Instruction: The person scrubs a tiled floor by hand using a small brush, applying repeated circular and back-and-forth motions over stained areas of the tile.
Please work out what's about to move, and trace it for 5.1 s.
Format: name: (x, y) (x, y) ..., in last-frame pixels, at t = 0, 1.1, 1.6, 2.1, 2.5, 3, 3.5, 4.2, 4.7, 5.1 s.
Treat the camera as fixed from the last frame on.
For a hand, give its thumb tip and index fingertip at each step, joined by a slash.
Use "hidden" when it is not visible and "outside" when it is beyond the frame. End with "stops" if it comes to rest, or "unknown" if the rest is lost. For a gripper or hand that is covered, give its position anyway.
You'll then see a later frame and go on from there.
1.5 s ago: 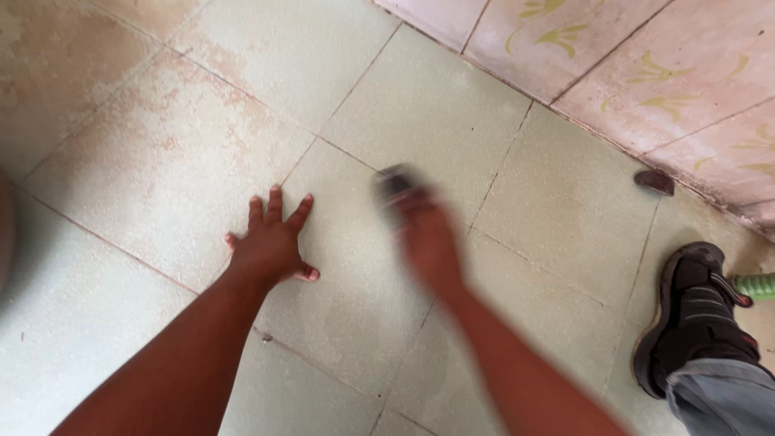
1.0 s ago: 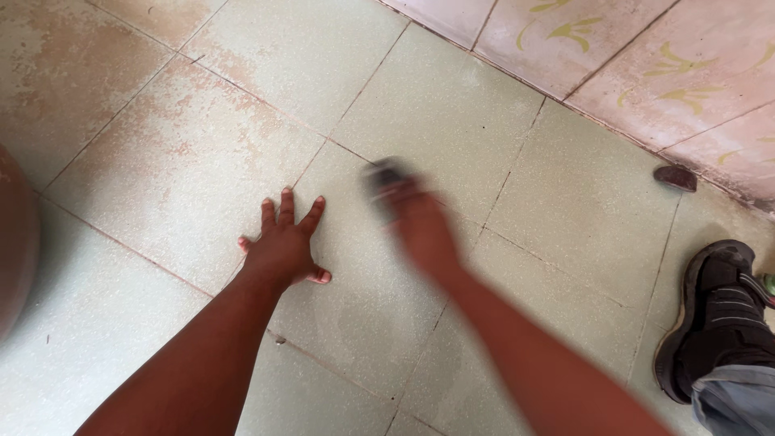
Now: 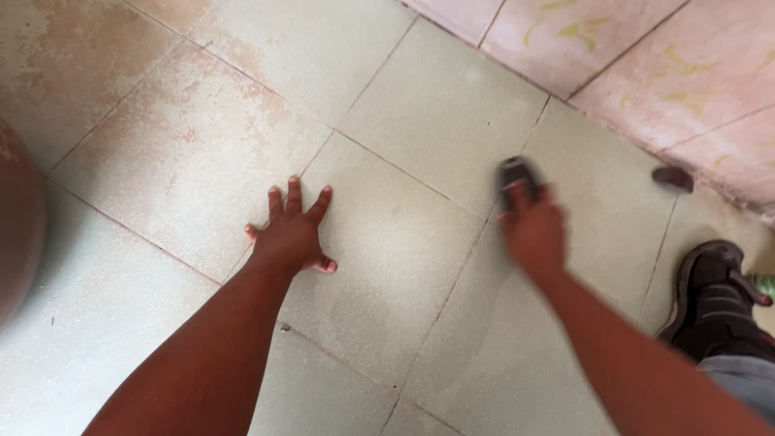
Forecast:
small black scrub brush: (518, 189) (421, 254) (298, 186) (286, 187) (267, 168) (259, 170) (273, 168) (380, 242) (375, 249) (271, 186)
left hand: (332, 275)/(331, 188) (440, 302)/(415, 222) (315, 223)/(321, 173) (308, 212)/(295, 172) (314, 202)/(295, 184) (287, 198)/(277, 175) (301, 193)/(292, 166) (375, 250)/(381, 230) (374, 265)/(387, 245) (299, 213)/(290, 191)
right hand: (519, 187)/(537, 181) (457, 301)/(470, 233) (452, 296)/(469, 228) (453, 295)/(469, 230) (453, 297)/(467, 229) (461, 298)/(474, 229) (459, 294)/(476, 225) stops

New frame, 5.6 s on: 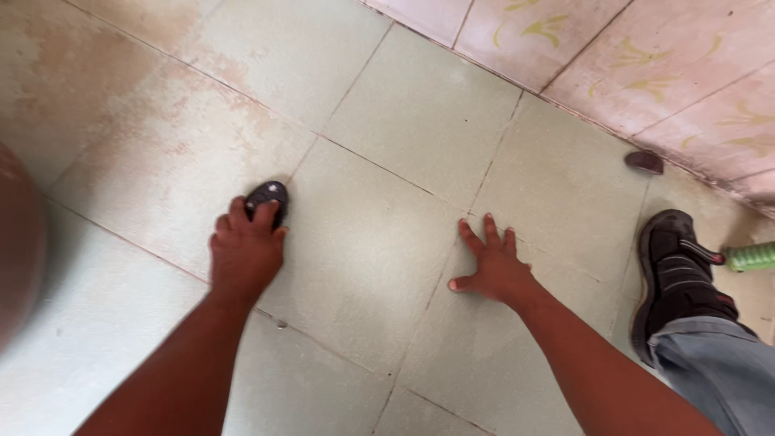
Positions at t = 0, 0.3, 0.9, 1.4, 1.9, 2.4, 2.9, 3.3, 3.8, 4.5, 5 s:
small black scrub brush: (263, 210) (373, 244) (275, 197) (354, 207) (379, 266) (305, 246) (256, 271) (219, 242) (253, 176) (420, 175) (473, 198)
left hand: (297, 222)/(287, 200) (381, 265)/(381, 242) (294, 221)/(295, 205) (353, 226)/(353, 207) (364, 280)/(375, 256) (311, 272)/(315, 246) (272, 301)/(269, 273) (252, 267)/(242, 236) (285, 196)/(273, 174) (411, 196)/(423, 179) (445, 204)/(461, 188)
right hand: (452, 287)/(466, 218) (452, 287)/(465, 219) (450, 289)/(462, 221) (448, 285)/(461, 215) (449, 286)/(460, 215) (450, 285)/(462, 215) (452, 281)/(463, 211) (448, 278)/(462, 209) (448, 280)/(464, 209) (466, 274)/(487, 208) (471, 277)/(493, 209)

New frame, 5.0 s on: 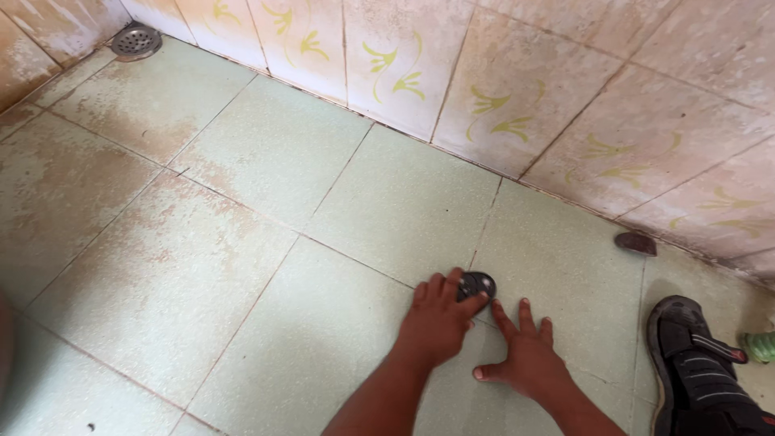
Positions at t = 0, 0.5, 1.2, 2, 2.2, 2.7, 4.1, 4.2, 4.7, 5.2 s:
small black scrub brush: (469, 293) (371, 245) (328, 245) (378, 282) (427, 298) (385, 285) (228, 307) (219, 332) (225, 282) (208, 277)
left hand: (440, 300)/(456, 282) (378, 262)/(383, 237) (337, 267)/(341, 239) (372, 303)/(388, 276) (424, 320)/(434, 290) (389, 307)/(393, 276) (189, 368)/(140, 300) (187, 372)/(136, 301) (183, 349)/(135, 293) (197, 316)/(107, 280)
right hand: (471, 381)/(491, 303) (469, 387)/(490, 310) (466, 384)/(485, 308) (466, 380)/(488, 303) (467, 378)/(487, 303) (473, 378)/(491, 302) (256, 333)/(230, 302) (257, 326)/(228, 305) (256, 301)/(214, 283) (254, 285)/(215, 278)

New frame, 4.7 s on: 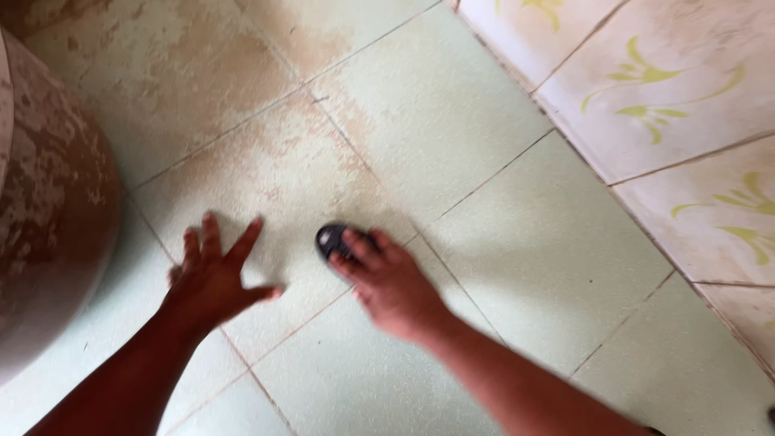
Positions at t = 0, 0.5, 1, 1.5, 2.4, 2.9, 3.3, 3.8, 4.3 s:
small black scrub brush: (346, 252) (334, 240) (406, 136) (449, 95) (379, 110) (403, 86) (342, 164) (394, 151) (440, 117)
left hand: (286, 298)/(259, 218) (307, 270)/(240, 195) (311, 263)/(245, 177) (311, 263)/(242, 176) (308, 261)/(249, 173) (315, 262)/(252, 178) (311, 260)/(251, 172) (313, 264)/(255, 180) (311, 260)/(248, 174)
right hand: (367, 283)/(338, 251) (372, 268)/(342, 247) (407, 172)/(395, 143) (428, 108)/(422, 96) (389, 135)/(369, 106) (406, 104)/(390, 80) (371, 195)/(345, 171) (414, 173)/(392, 142) (444, 144)/(434, 117)

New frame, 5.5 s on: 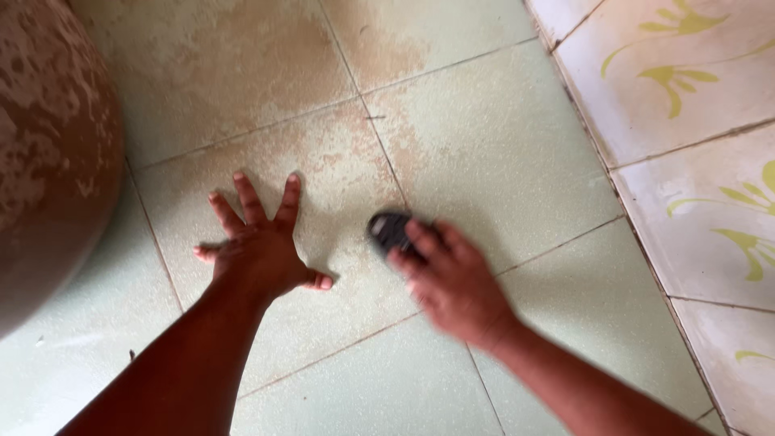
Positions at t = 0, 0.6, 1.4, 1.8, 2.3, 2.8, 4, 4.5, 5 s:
small black scrub brush: (401, 242) (507, 149) (498, 139) (433, 78) (427, 12) outside (257, 97) (367, 97) (458, 32)
left hand: (337, 296)/(292, 180) (333, 286)/(291, 179) (309, 282)/(262, 169) (284, 233)/(222, 132) (290, 226)/(222, 123) (254, 205)/(193, 104) (252, 189)/(188, 79) (301, 161)/(252, 62) (320, 180)/(270, 73)
right hand: (414, 281)/(397, 248) (479, 175)/(506, 125) (470, 167)/(502, 117) (433, 129)/(418, 78) (416, 61)/(395, 23) outside (280, 72)/(255, 50) (383, 140)/(350, 99) (451, 50)/(434, 17)

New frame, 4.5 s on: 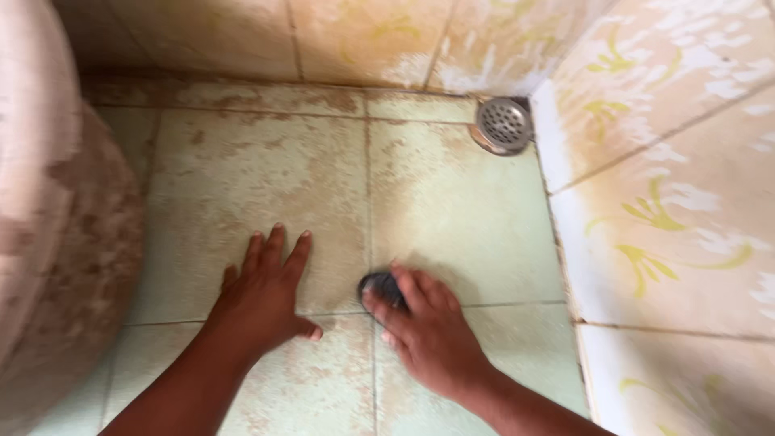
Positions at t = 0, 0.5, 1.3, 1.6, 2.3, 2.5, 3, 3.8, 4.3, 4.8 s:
small black scrub brush: (387, 297) (481, 253) (409, 214) (383, 233) (525, 192) (511, 252) (498, 294) (513, 212) (493, 228) (497, 250)
left hand: (311, 336)/(298, 232) (322, 359)/(311, 244) (328, 364)/(321, 241) (332, 352)/(327, 237) (328, 351)/(319, 237) (340, 345)/(321, 236) (327, 344)/(319, 233) (327, 355)/(318, 244) (325, 357)/(319, 238) (328, 346)/(321, 229)
right hand: (390, 335)/(372, 301) (471, 266)/(464, 232) (413, 238)/(399, 211) (394, 257)/(389, 219) (502, 202)/(513, 168) (491, 271)/(500, 235) (476, 302)/(485, 266) (495, 235)/(510, 200) (482, 246)/(496, 212) (482, 267)/(496, 230)

